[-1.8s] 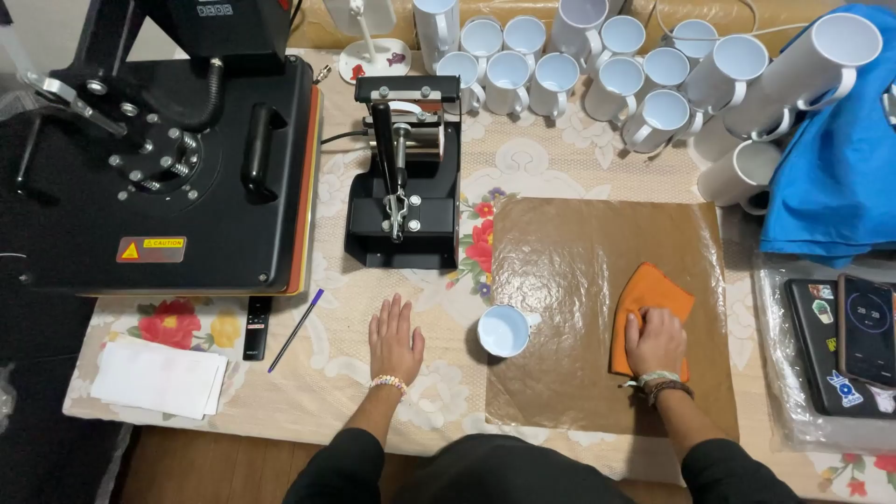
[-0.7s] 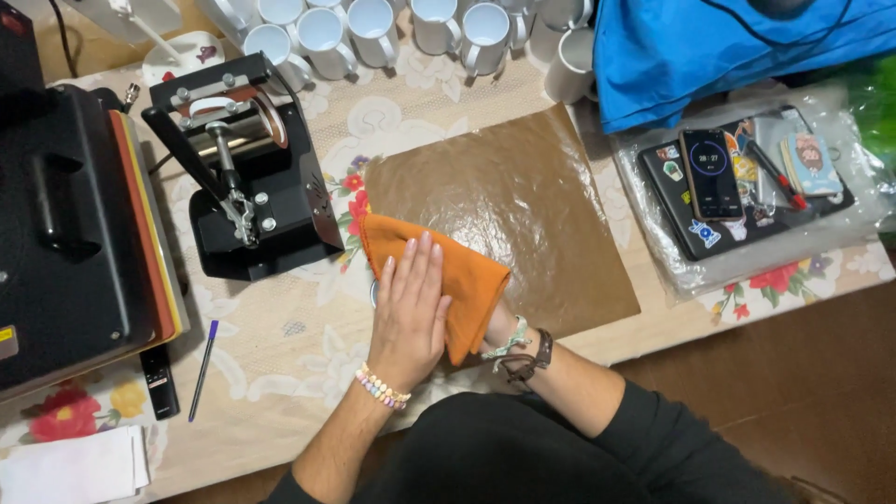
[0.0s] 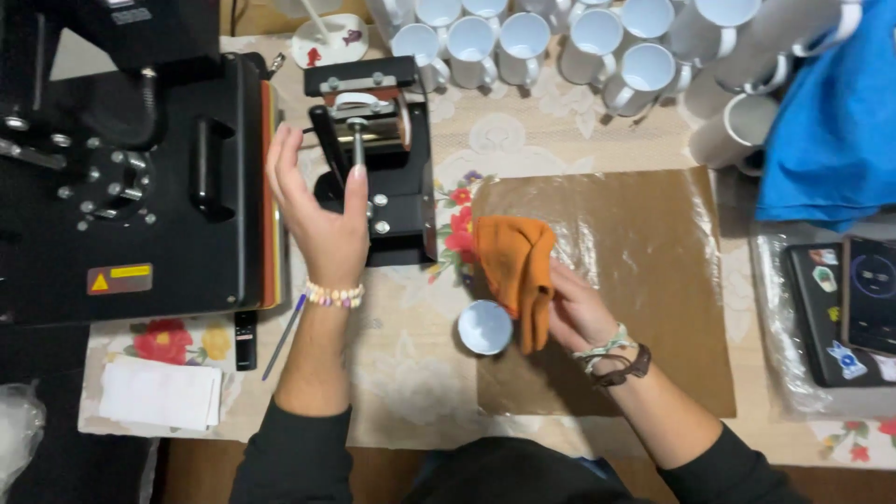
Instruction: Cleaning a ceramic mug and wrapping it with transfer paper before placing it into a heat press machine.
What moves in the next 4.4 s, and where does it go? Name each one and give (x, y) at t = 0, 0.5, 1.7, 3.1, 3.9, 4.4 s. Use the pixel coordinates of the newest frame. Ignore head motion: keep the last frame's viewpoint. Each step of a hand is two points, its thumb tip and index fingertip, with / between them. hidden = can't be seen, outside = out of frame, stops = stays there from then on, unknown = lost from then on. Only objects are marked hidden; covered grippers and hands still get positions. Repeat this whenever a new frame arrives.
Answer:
orange cloth: (517, 273) (391, 126) (364, 177) (305, 90) (399, 121) (537, 206)
black mug press lever: (328, 140) (323, 142) (295, 305) (357, 313) (373, 319) (371, 315)
plain white mug: (367, 112) (367, 112) (367, 112) (342, 120) (447, 161) (511, 186)
brown teflon strip: hidden hidden hidden hidden (400, 123) (449, 156)
left hand: (360, 166)/(298, 130) (349, 131)/(343, 145) (413, 289)/(362, 232) (388, 325)/(354, 291) (391, 333)/(373, 304) (390, 328)/(369, 298)
right hand: (536, 262)/(519, 247) (475, 107)/(433, 104) (446, 156)/(431, 156) (340, 90)/(351, 75) (420, 121)/(421, 97) (542, 188)/(547, 179)

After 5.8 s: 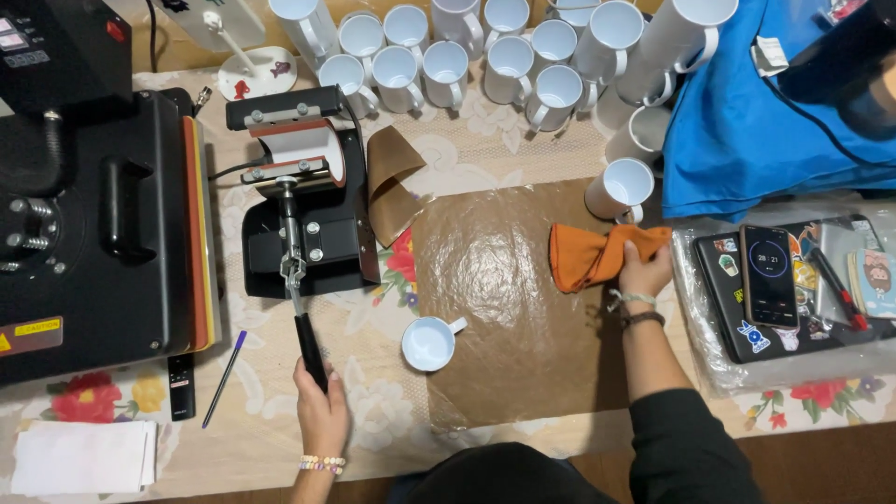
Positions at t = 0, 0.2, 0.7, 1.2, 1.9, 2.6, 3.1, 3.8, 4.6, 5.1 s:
orange cloth: (595, 255) (589, 315) (617, 306) stops
brown teflon strip: (391, 182) (391, 182) (391, 182) (393, 177) (406, 192) (504, 247) stops
black and red utility knife: (837, 287) (837, 287) (837, 287) (837, 287) (837, 287) (837, 287) (837, 287) (861, 267) (491, 357) (507, 365)
left hand: (332, 377)/(307, 354) (335, 376)/(309, 353) (345, 377)/(316, 354) (344, 385)/(318, 365) (349, 388)/(319, 366) (334, 391)/(318, 362) (396, 390)/(387, 366) (396, 406)/(396, 393) (481, 369)/(470, 332) (467, 348)/(463, 340)
right hand: (629, 242)/(645, 237) (619, 282)/(624, 279) (447, 226)/(455, 219) (413, 163)/(415, 166) (402, 157)/(404, 165) (541, 229)/(547, 208) (720, 298)/(717, 294) (857, 286)/(876, 287) (511, 376)/(499, 375) (509, 370)/(518, 387)

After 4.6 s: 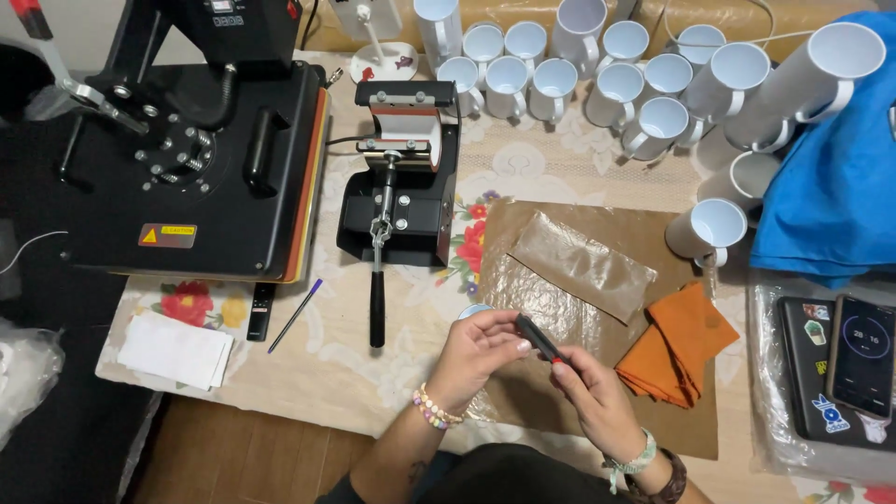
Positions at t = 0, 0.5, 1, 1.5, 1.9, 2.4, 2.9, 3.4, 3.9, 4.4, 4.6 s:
white paper strip: (406, 127) (406, 127) (406, 127) (406, 127) (407, 131) (430, 134) stops
black and red utility knife: (540, 343) (553, 356) (547, 252) (446, 136) (445, 138) (534, 148) (564, 214) (862, 378) outside outside outside
left hand: (528, 351)/(524, 316) (519, 328)/(518, 320) (456, 319)/(427, 266) (380, 345)/(378, 332) (372, 343)/(374, 332) (388, 339)/(388, 328) (395, 337)/(396, 326) (479, 323)/(486, 322) (501, 356)/(508, 355) (513, 363)/(522, 363) (508, 364)/(515, 363)
right hand: (555, 366)/(542, 365) (553, 363)/(558, 383) (564, 261)/(555, 248) (469, 143)/(460, 137) (477, 142)/(458, 138) (556, 151)/(548, 140) (563, 246)/(557, 237) (862, 385)/(852, 367) outside outside outside

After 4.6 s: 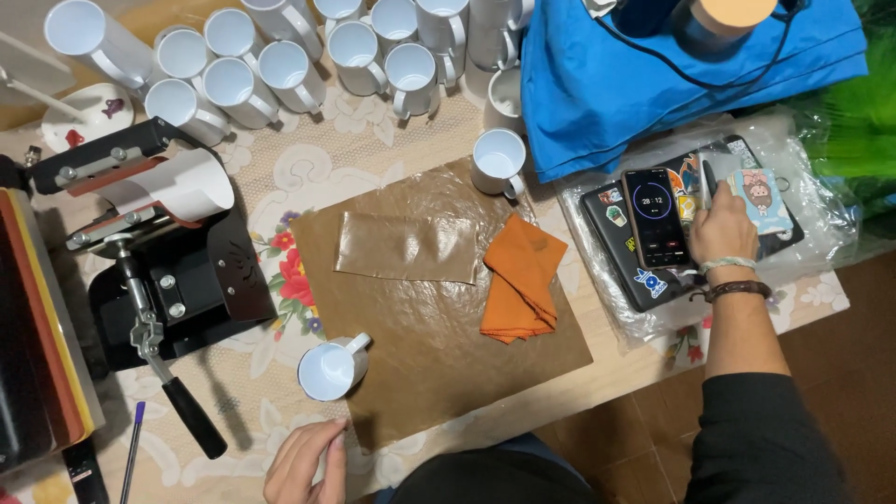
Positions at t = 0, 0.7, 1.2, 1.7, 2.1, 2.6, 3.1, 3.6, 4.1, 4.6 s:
white mug with blue rim: (330, 370) (330, 370) (330, 370) (330, 370) (330, 370) (328, 374) (472, 296) (484, 317) (466, 350) (467, 348)
brown teflon strip: (406, 248) (406, 248) (406, 248) (406, 248) (406, 248) (406, 248) (406, 248) (483, 248) (335, 269) (407, 339)
white paper strip: (176, 188) (176, 188) (206, 190) (390, 223) (394, 251) (394, 251) (394, 251) (411, 247) (313, 278) (387, 310)
black and red utility knife: (708, 179) hidden hidden hidden (691, 231) stops
left hand: (337, 429)/(344, 423) (238, 481)/(246, 471) outside/(140, 501) (218, 475)/(225, 464) (325, 441)/(325, 427) (365, 474)/(318, 446) (361, 306)/(331, 287) (364, 253)/(358, 247) (253, 308)/(260, 295) (345, 328)/(338, 329)
right hand: (709, 206)/(721, 190) (312, 194)/(317, 192) (249, 195)/(268, 200) (429, 237)/(431, 249) (432, 359)/(429, 347) (360, 367)/(359, 353) (508, 298)/(502, 314) (511, 334)/(508, 351) (497, 374)/(503, 380) (510, 356)/(515, 363)

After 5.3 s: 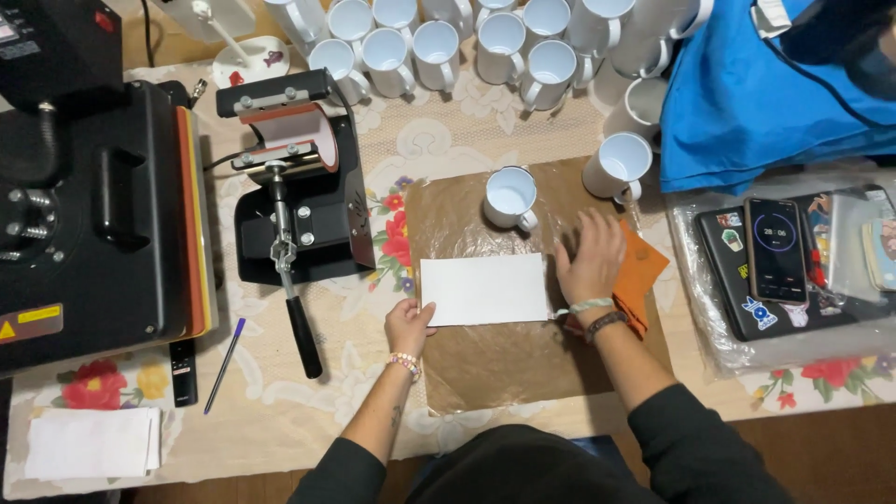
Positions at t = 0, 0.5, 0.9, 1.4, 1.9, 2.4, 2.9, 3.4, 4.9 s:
orange cloth: (636, 273) (529, 320) (499, 311) (624, 326) stops
white mug with blue rim: (510, 197) (510, 197) (510, 197) (510, 197) (516, 193) (499, 290) (528, 258) (568, 245) (525, 298)
brown teflon strip: (550, 288) (551, 286) (551, 284) (551, 281) (551, 285) (431, 289) (448, 288) (383, 248) (509, 289)
white paper strip: (483, 290) (475, 292) (469, 291) (478, 287) (474, 284) (443, 286) (472, 277) stops
left hand: (435, 306)/(426, 304) (441, 308)/(429, 305) (442, 308)/(433, 305) (441, 308)/(431, 304) (438, 301)/(428, 302) (437, 297)/(433, 297) (451, 291)/(444, 293) (372, 288)/(369, 282) (502, 300)/(499, 301)
right hand: (560, 244)/(579, 214) (540, 324)/(535, 283) (510, 312)/(490, 283) (565, 288)/(590, 249) (531, 216)/(535, 219) (506, 271)/(511, 287) (544, 246)/(546, 259) (587, 235)/(584, 253) (530, 280)/(528, 293)

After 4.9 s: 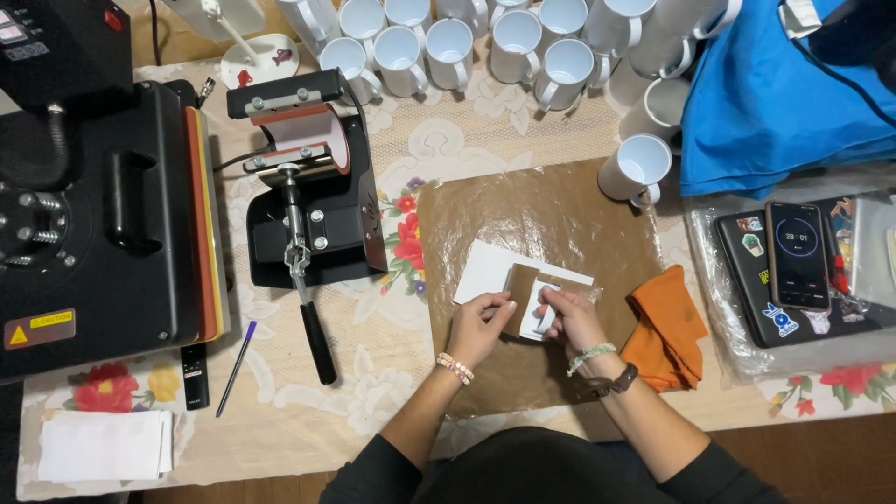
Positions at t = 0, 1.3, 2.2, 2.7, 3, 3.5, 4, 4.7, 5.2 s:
white mug with blue rim: (538, 305) (475, 354) (454, 339) (468, 329) (463, 318) (464, 323) (473, 338) (473, 304) (483, 303)
brown teflon strip: (521, 295) (473, 401) (429, 352) (455, 349) (452, 336) (444, 331) (450, 340) (474, 331) (483, 328)
left hand: (513, 305)/(510, 306) (506, 388)/(454, 293) (432, 374)/(471, 278) (464, 371)/(451, 260) (465, 358)/(442, 258) (438, 329)/(482, 282) (452, 340)/(481, 300) (494, 342)/(442, 277) (510, 339)/(448, 278)
right hand: (542, 286)/(539, 298) (526, 370)/(531, 338) (509, 396)/(489, 330) (521, 394)/(497, 308) (487, 369)/(501, 321) (466, 401)/(484, 339) (498, 390)/(492, 371) (507, 345)/(518, 324) (516, 342)/(529, 316)

